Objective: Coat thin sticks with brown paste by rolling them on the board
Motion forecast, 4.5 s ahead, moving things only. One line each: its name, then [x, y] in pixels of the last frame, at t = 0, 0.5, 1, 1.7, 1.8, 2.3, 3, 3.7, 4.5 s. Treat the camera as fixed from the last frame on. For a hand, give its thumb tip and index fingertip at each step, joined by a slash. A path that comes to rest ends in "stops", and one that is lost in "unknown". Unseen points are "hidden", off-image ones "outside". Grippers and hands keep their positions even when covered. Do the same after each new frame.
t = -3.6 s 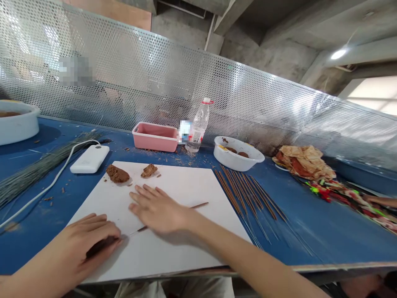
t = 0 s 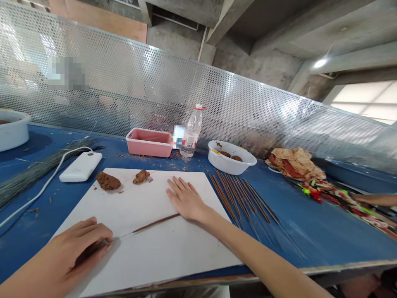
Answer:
thin stick coated with brown paste: [164, 220] [163, 221] [163, 226] [162, 227] [163, 236] [161, 224] [171, 219] [174, 221] [169, 223]
left hand: [108, 246]/[110, 248] [107, 240]/[109, 246] [108, 241]/[97, 254] [109, 259]/[121, 218] [110, 260]/[121, 218] [107, 247]/[121, 224] [152, 200]/[153, 199] [183, 207]/[187, 195] [186, 201]/[188, 197]
right hand: [167, 195]/[168, 183] [170, 194]/[170, 184] [153, 203]/[161, 191] [137, 210]/[150, 191] [136, 224]/[148, 200] [137, 203]/[145, 188] [184, 172]/[179, 182] [191, 167]/[183, 170] [194, 162]/[186, 171]

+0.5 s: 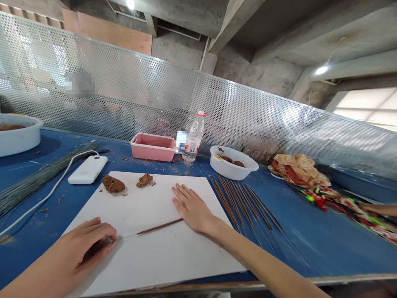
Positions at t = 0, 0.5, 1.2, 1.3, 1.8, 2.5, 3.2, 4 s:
thin stick coated with brown paste: [166, 224] [166, 230] [165, 230] [166, 239] [164, 227] [174, 223] [177, 226] [172, 227]
left hand: [114, 241]/[115, 247] [115, 242]/[105, 254] [115, 260]/[127, 220] [115, 260]/[127, 220] [113, 248]/[126, 226] [156, 203]/[157, 202] [186, 211]/[190, 200] [188, 205]/[191, 202]
right hand: [174, 198]/[173, 188] [157, 206]/[164, 195] [142, 213]/[154, 195] [141, 227]/[152, 203] [142, 206]/[150, 191] [187, 177]/[182, 187] [193, 172]/[186, 174] [197, 167]/[189, 176]

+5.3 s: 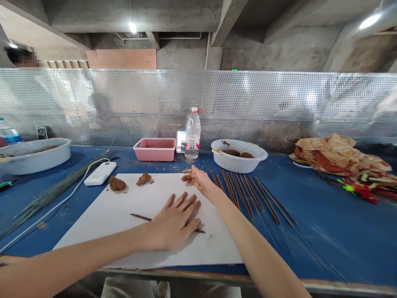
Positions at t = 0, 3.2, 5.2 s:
thin stick coated with brown paste: [161, 222] [165, 212] [160, 213]
left hand: [196, 221]/[201, 204] [190, 198]/[194, 190] [198, 208]/[196, 194]

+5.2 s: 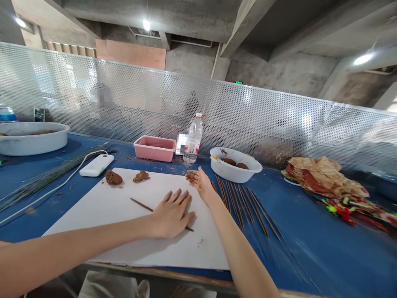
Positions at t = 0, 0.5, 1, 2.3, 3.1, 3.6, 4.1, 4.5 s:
thin stick coated with brown paste: [155, 211] [156, 211] [159, 207] [157, 203] [154, 199] [155, 200] [155, 201] [164, 208]
left hand: [193, 210]/[192, 196] [203, 213]/[198, 196] [185, 193]/[188, 190] [186, 215]/[185, 221] [182, 209]/[187, 212] [186, 210]/[189, 213] [185, 213]/[188, 214] [152, 188]/[154, 192]

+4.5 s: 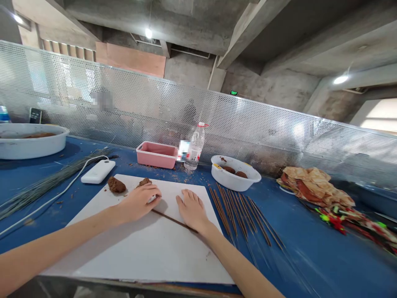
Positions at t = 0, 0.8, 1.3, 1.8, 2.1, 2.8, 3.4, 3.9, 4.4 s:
thin stick coated with brown paste: [170, 218] [161, 217] [157, 220] [156, 220] [153, 226] [151, 231] [154, 220] [150, 229] [153, 227]
left hand: [161, 197]/[161, 201] [145, 193]/[145, 198] [146, 193]/[144, 199] [146, 193]/[143, 200] [145, 194]/[144, 200] [145, 193]/[143, 201] [144, 191]/[143, 198] [144, 191]/[143, 197] unknown
right hand: [179, 196]/[179, 190] [173, 201]/[175, 193] [169, 207]/[169, 196] [158, 212]/[162, 200] [155, 221]/[157, 205] [145, 224]/[148, 205] [139, 207]/[147, 194] [129, 227]/[137, 208] [126, 204]/[146, 191]

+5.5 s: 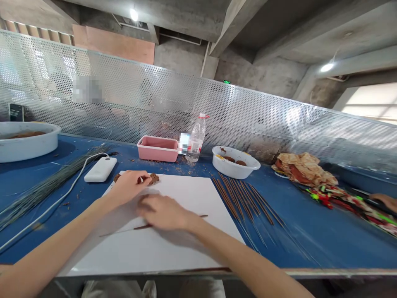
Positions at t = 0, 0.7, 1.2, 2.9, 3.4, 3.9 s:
thin stick coated with brown paste: hidden [167, 222] [167, 224] [166, 205] stops
left hand: [152, 178]/[151, 184] [153, 182]/[151, 189] [153, 183]/[150, 189] [156, 180]/[151, 188] [156, 179]/[154, 185] [159, 187]/[159, 191]

